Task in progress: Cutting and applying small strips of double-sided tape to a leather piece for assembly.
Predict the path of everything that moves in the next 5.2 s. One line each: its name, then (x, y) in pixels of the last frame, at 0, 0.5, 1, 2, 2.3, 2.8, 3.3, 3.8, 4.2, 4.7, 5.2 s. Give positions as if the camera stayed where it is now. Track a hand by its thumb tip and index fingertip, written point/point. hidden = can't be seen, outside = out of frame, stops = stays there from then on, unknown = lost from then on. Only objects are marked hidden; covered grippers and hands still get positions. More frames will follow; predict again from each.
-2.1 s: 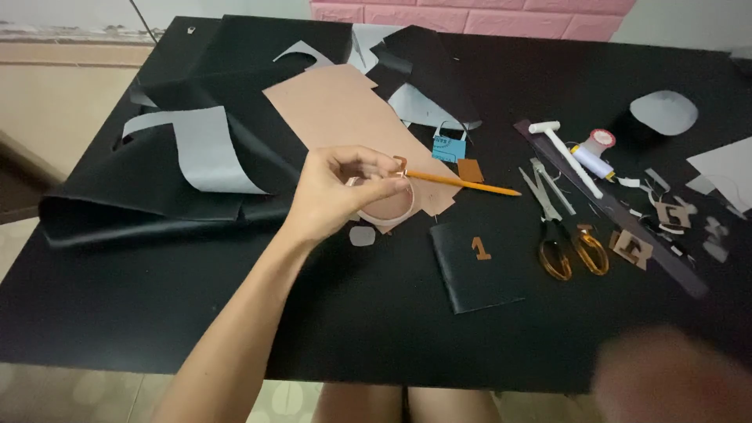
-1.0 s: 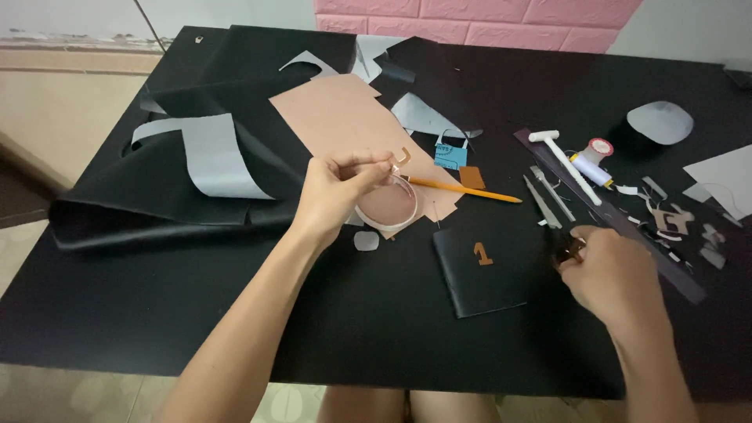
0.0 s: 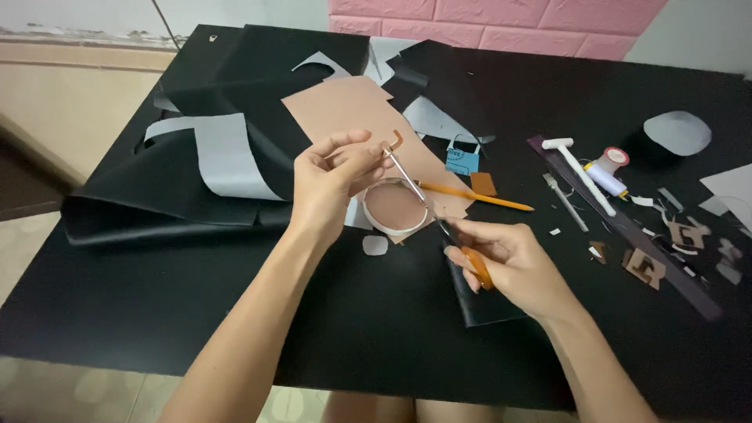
orange-handled scissors: (437, 219) (436, 219) (435, 219) (513, 194) (511, 179) (497, 166) (518, 167) (528, 169) (527, 186) (533, 174) (512, 188)
roll of white double-sided tape: (396, 207) (395, 206) (394, 205) (403, 209) (402, 199) (438, 200) (443, 194) (437, 188) (457, 214) (471, 211) (442, 197)
small brown leather cutout: (394, 141) (394, 143) (394, 148) (431, 259) stops
left hand: (381, 149)/(370, 134) (381, 146)/(351, 139) (379, 149)/(336, 147) (412, 226)/(418, 190) (408, 222)/(401, 216) (429, 210)/(443, 201) (418, 197)/(437, 193) (430, 211)/(447, 177) (453, 250)/(473, 216) (451, 248)/(465, 243) (442, 210)/(455, 194)
right hand: (449, 258)/(441, 226) (448, 260)/(440, 220) (452, 263)/(438, 223) (499, 242)/(525, 183) (485, 216)/(520, 176) (454, 203)/(480, 164) (469, 194)/(500, 166) (467, 188)/(502, 161) (462, 188)/(494, 184) (475, 186)/(497, 181) (466, 193)/(491, 181)

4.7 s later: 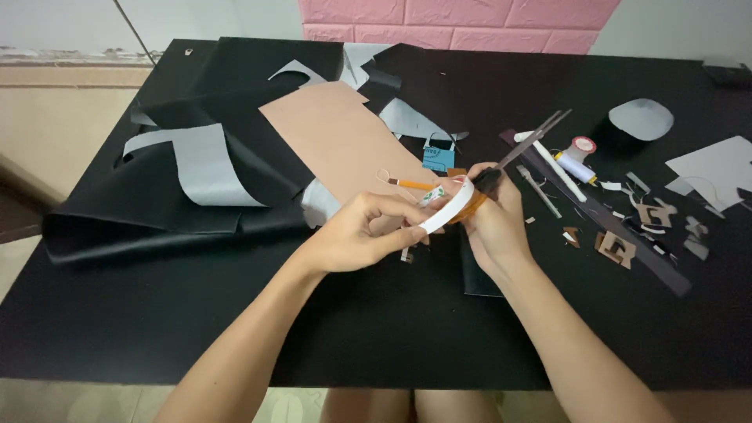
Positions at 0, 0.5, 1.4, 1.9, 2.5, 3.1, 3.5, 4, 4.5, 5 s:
orange-handled scissors: (499, 167) (479, 180) (503, 167) (493, 170) (493, 170) (465, 175) (463, 179) (451, 182) (435, 199) (444, 206)
roll of white double-sided tape: (444, 206) (414, 194) (439, 198) (431, 202) (436, 200) (435, 205) (434, 203) (397, 199) (369, 194) (371, 192)
left hand: (426, 242)/(438, 236) (415, 206)/(426, 190) (421, 218)/(440, 194) (419, 223)/(419, 219) (425, 218)/(438, 206) (412, 214)/(421, 177) (410, 206)/(400, 163) (413, 212)/(398, 159) (394, 192)/(384, 157) (392, 202)/(379, 160)
right hand: (448, 181)/(469, 176) (438, 189)/(460, 175) (456, 177)/(474, 178) (445, 182)/(465, 181) (453, 187)/(470, 182) (433, 197)/(445, 201) (441, 202)/(445, 206) (420, 203)/(425, 188) (437, 236)/(432, 198) (463, 239)/(447, 199)

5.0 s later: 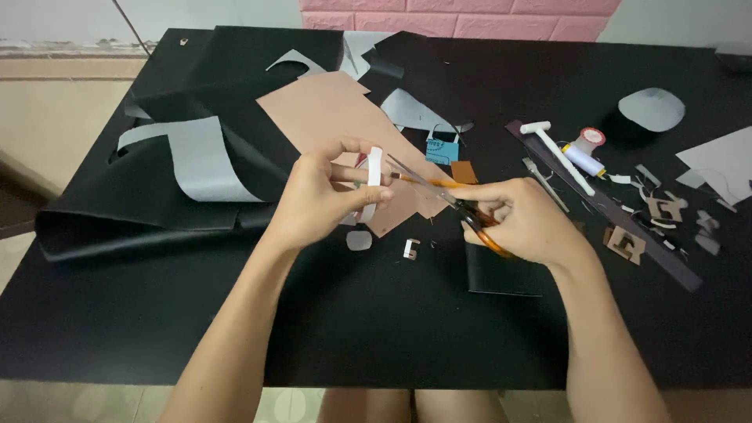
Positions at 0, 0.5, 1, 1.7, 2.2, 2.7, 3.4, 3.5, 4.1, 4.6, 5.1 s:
orange-handled scissors: (448, 200) (443, 207) (443, 213) (466, 176) (458, 170) (442, 191) (426, 202) (419, 206) (407, 204) stops
roll of white double-sided tape: (371, 186) (374, 201) (374, 211) (380, 198) (377, 183) stops
left hand: (393, 196)/(380, 152) (395, 209)/(392, 165) (395, 219)/(395, 178) (378, 168)/(372, 125) (388, 174)/(389, 160) (372, 150)/(369, 141) (366, 147)/(363, 144) (365, 146)/(363, 142) (375, 151)/(373, 151) stops
right hand: (467, 234)/(450, 193) (464, 241)/(445, 202) (470, 237)/(451, 209) (478, 211)/(469, 167) (456, 203)/(458, 168) (421, 219)/(423, 186) (409, 235)/(408, 200) (402, 238)/(400, 205) (374, 236)/(378, 208) (373, 232)/(378, 202) (381, 230)/(383, 204)

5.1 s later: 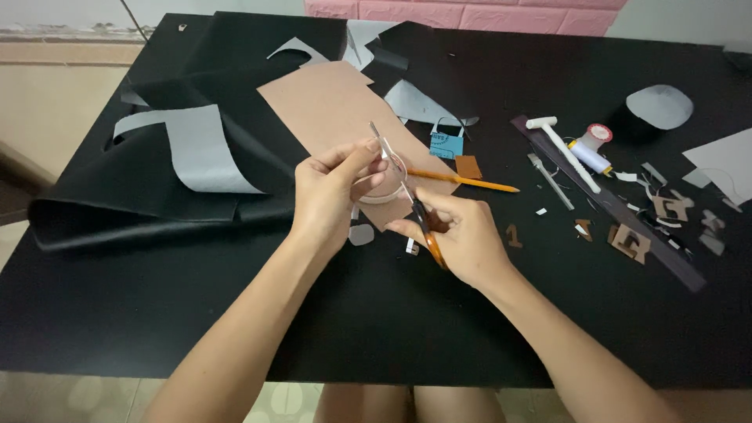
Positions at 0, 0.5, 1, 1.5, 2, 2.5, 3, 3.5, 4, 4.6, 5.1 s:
orange-handled scissors: (411, 195) (425, 188) (431, 192) (456, 175) (468, 169) (466, 170) (460, 173) (462, 165) (475, 163) stops
small brown leather cutout: (412, 247) (412, 247) (412, 247) (412, 247) (415, 244) (414, 244) (424, 227) (431, 199) (435, 202) (430, 202) (422, 232)
small white strip of tape: hidden (380, 157) (394, 166) (409, 176) (409, 190) (401, 196) (394, 185) (376, 170) (386, 170) (388, 171) (412, 204)
left hand: (381, 146)/(379, 144) (380, 151)/(383, 155) (379, 177)/(391, 140) (414, 218)/(411, 168) (417, 232)/(411, 189) (410, 232)/(404, 193) (419, 210)/(401, 174) (419, 188)/(385, 167) (426, 176)/(393, 160) (418, 191)/(394, 165) (417, 231)/(409, 199)
right hand: (384, 225)/(387, 198) (414, 217)/(427, 180) (464, 210)/(451, 194) (485, 212)/(464, 174) (483, 204)/(480, 164) (468, 204)/(474, 165) (440, 208)/(452, 165) (429, 202)/(436, 165) (436, 193)/(448, 159) (433, 196)/(445, 166) (450, 187)/(461, 157)

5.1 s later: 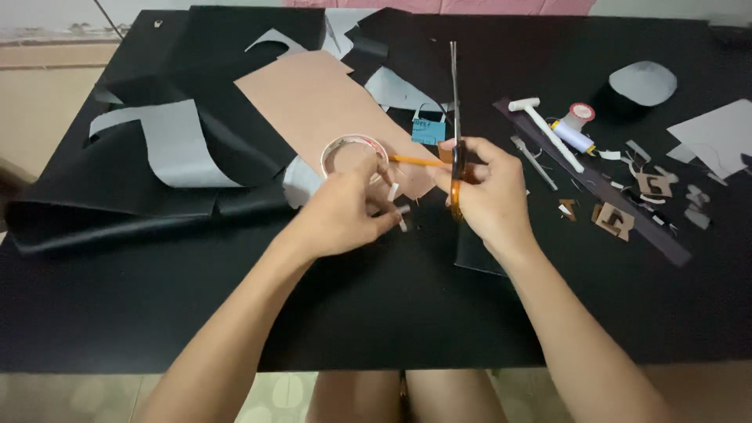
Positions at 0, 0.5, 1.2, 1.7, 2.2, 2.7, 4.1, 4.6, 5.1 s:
orange-handled scissors: (458, 143) (436, 153) (427, 195) (432, 203) (426, 210) (424, 210) (445, 167) (437, 170) (420, 159)
small white strip of tape: (394, 192) (383, 178) (366, 158) (375, 163) (381, 187) (379, 189) hidden hidden hidden
left hand: (400, 218)/(391, 186) (377, 187)/(378, 152) (366, 147)/(364, 141) (374, 178)/(376, 160) (378, 199)/(388, 181) (377, 201)/(381, 187) (388, 206)/(390, 125) (391, 213)/(392, 127) (401, 217)/(390, 118)
right hand: (431, 173)/(441, 142) (437, 187)/(439, 152) (421, 230)/(415, 205) (427, 237)/(419, 212) (425, 246)/(413, 217) (428, 247)/(415, 219) (464, 210)/(457, 166) (465, 198)/(458, 168) (426, 190)/(420, 169)

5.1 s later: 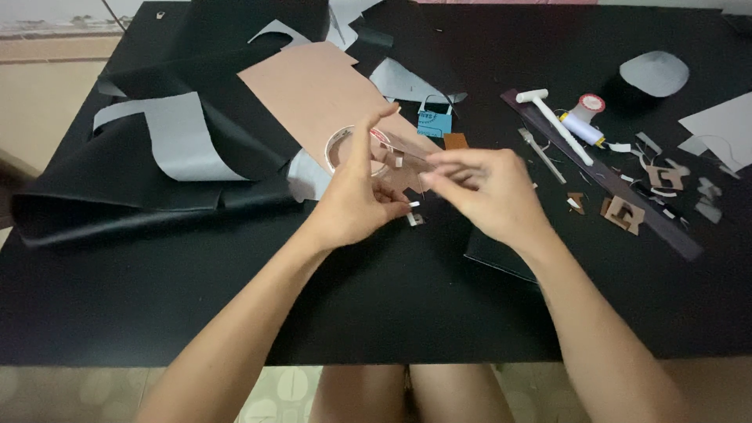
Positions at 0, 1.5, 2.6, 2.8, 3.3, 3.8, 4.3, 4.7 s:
small brown leather cutout: (414, 214) (444, 164) (430, 174) (430, 174) (426, 174) (431, 165) (427, 170) (424, 170)
left hand: (407, 211)/(395, 110) (415, 162)/(404, 136) (420, 174)/(423, 162) (418, 177)/(424, 164) (413, 172)/(412, 147) (404, 170)/(403, 152) (413, 174)/(412, 159) (411, 178)/(406, 155)
right hand: (432, 183)/(426, 161) (445, 155)/(452, 141) (428, 164)/(433, 154) (428, 164)/(434, 154) (427, 164)/(436, 145) (434, 160)/(440, 140) (424, 167)/(433, 144) (421, 169)/(431, 145)

